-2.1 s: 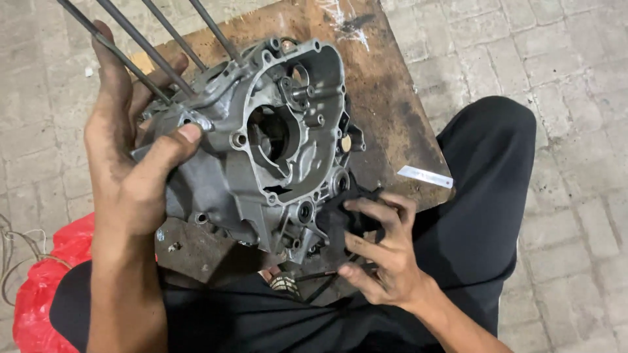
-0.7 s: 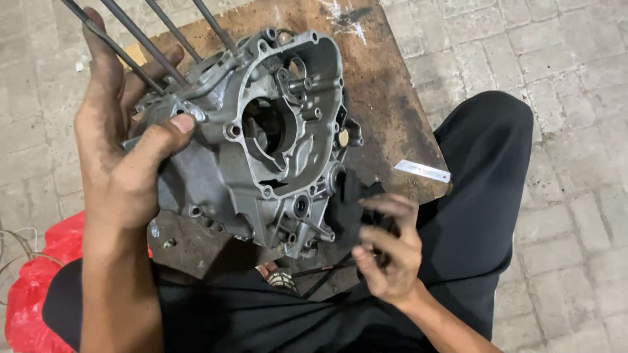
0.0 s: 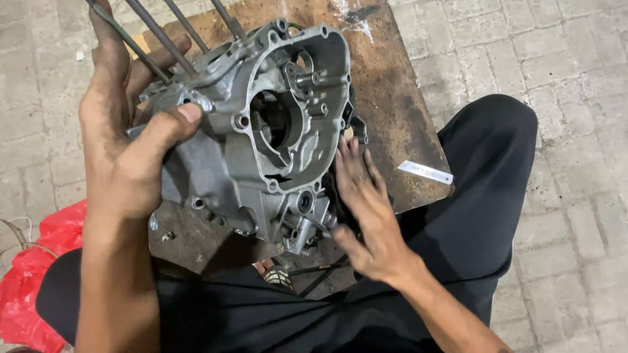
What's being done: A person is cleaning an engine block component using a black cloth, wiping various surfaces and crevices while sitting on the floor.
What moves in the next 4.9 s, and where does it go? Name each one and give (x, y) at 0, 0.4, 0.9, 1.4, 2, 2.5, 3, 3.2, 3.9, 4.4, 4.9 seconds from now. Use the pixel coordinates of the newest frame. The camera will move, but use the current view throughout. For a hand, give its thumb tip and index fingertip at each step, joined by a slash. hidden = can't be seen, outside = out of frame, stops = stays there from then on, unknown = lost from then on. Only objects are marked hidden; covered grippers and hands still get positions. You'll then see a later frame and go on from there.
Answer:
black cloth: (343, 191) (364, 209) (363, 203) (344, 185) (341, 188) (343, 170) (349, 173) (347, 167) (348, 171) (351, 181) (350, 180)
left hand: (188, 115)/outside (191, 111)/outside (184, 111)/(99, 1) (185, 112)/outside (188, 113)/(91, 8) (184, 112)/(91, 6) (196, 109)/(97, 3) (196, 111)/(116, 13) (193, 110)/(108, 4) (190, 110)/(115, 6) (195, 108)/(97, 3)
right hand: (336, 236)/(338, 163) (351, 219)/(355, 193) (354, 210)/(352, 199) (333, 178)/(341, 177) (338, 182)/(347, 194) (326, 193)/(337, 175) (327, 199)/(330, 176) (327, 200)/(325, 184) (342, 202)/(338, 183) (341, 221)/(331, 191) (338, 248)/(329, 194)

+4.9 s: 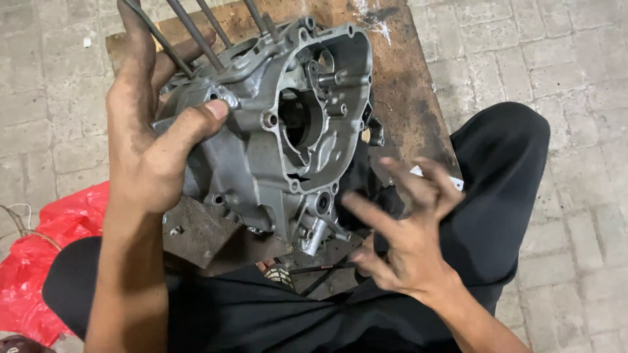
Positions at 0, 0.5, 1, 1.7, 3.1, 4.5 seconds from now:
black cloth: (367, 184) (366, 190) (362, 194) (367, 203) (354, 215) (365, 197)
left hand: (218, 105)/outside (229, 106)/outside (220, 109)/outside (208, 109)/outside (208, 111)/(157, 12) (205, 116)/(125, 5)
right hand: (354, 252)/(344, 197) (372, 209)/(363, 203) (344, 197)/(357, 155) (376, 211)/(377, 197) (356, 237)/(365, 202) (354, 215)/(352, 210)

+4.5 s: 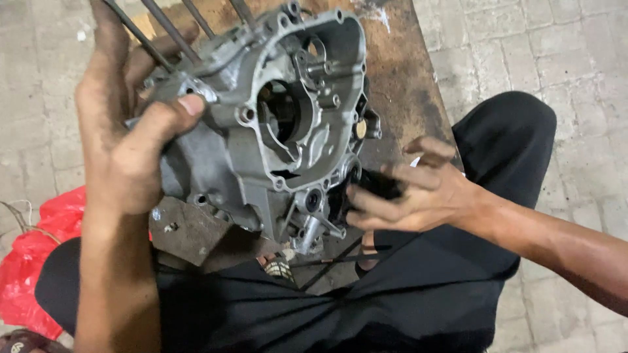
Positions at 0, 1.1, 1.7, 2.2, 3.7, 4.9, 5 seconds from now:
grey metal engine crankcase: (259, 132) (264, 128) (270, 131) (266, 127) (270, 130) stops
black cloth: (365, 191) (369, 206) (367, 204) (364, 203) (381, 211) (389, 204) (391, 203)
left hand: (194, 106)/outside (204, 99)/outside (206, 99)/outside (201, 98)/outside (188, 107)/outside (195, 104)/outside (193, 103)/outside
right hand: (354, 209)/(352, 205) (365, 229)/(353, 206) (361, 237)/(355, 216) (352, 236)/(356, 217) (342, 280)/(357, 232) (378, 205)/(404, 178) (380, 204)/(400, 179)

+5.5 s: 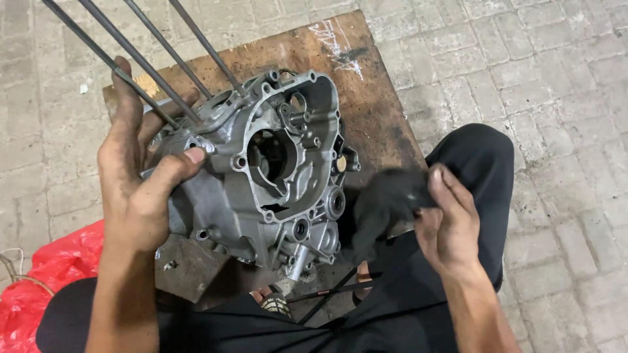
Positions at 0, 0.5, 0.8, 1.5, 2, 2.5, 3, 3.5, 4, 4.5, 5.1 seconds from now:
black cloth: (388, 204) (366, 220) (356, 210) (371, 204) (362, 206) (357, 197) (355, 188) (359, 188) (369, 127) (356, 144) (358, 155)
left hand: (197, 156)/(120, 65) (198, 156)/(118, 65) (197, 155)/(130, 66) (198, 154)/(122, 65) (200, 155)/(117, 68) (198, 152)/(130, 66) (196, 157)/(127, 79) (196, 155)/(124, 83) (197, 156)/(129, 88) (198, 157)/(124, 75) (199, 157)/(128, 76)
right hand: (424, 177)/(434, 194) (376, 220)/(397, 241) (364, 223)/(383, 248) (398, 189)/(404, 196) (359, 193)/(362, 183) (367, 174)/(376, 200) (359, 167)/(360, 151) (380, 167)/(369, 157) (390, 113)/(385, 105) (368, 167)/(361, 146) (379, 125)/(375, 126)

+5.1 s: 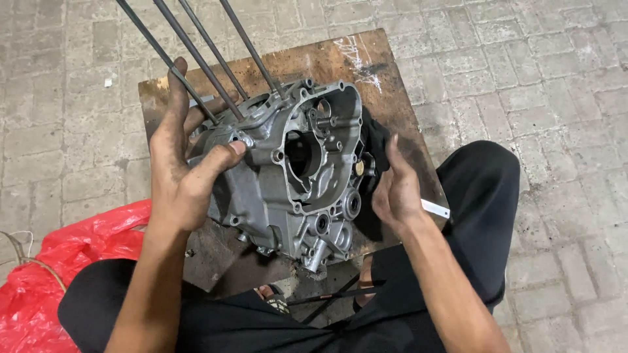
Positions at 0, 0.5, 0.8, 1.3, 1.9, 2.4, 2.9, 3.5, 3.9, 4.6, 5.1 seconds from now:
black cloth: (375, 162) (417, 178) (389, 212) (374, 177) (348, 199) (356, 151) (352, 214) (344, 173) (336, 162) (361, 163) (351, 176)
left hand: (238, 149)/(183, 73) (238, 151)/(185, 76) (238, 147)/(181, 79) (238, 144)/(171, 71) (238, 144)/(172, 68) (238, 146)/(179, 78) (237, 144)/(174, 75) (240, 144)/(173, 74) (235, 146)/(177, 81) (241, 145)/(180, 77) (239, 144)/(176, 76)
right hand: (399, 135)/(390, 137) (434, 164)/(436, 160) (392, 184)/(386, 193) (403, 233)/(437, 181) (372, 249)/(344, 172) (365, 222)/(367, 173) (383, 188)/(388, 202) (341, 193)/(334, 180) (326, 208)/(327, 198) (349, 150)/(357, 144) (355, 163)/(354, 161)

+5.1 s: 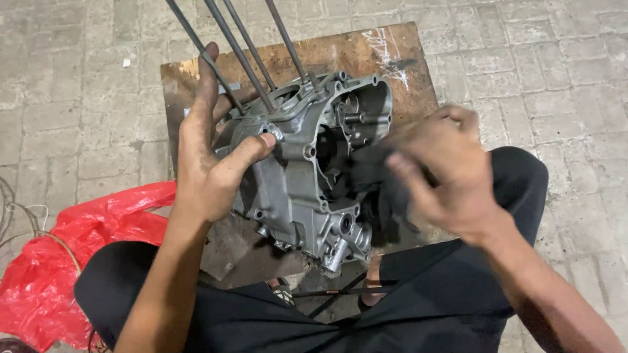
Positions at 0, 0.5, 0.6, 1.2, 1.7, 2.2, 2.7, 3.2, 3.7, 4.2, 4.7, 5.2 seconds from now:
black cloth: (379, 178) (445, 108) (410, 112) (372, 170) (371, 168) (421, 192) (392, 145) (406, 153) (395, 135) (420, 185) (459, 161) (391, 123)
right hand: (384, 165)/(382, 163) (504, 90)/(492, 123) (419, 143)/(409, 146) (366, 182)/(368, 180) (362, 205)/(364, 209) (478, 129)/(472, 165) (384, 190)/(367, 206) (428, 121)/(414, 136) (427, 125)/(418, 123) (438, 168)/(458, 179) (483, 153)/(492, 143) (397, 134)/(378, 129)

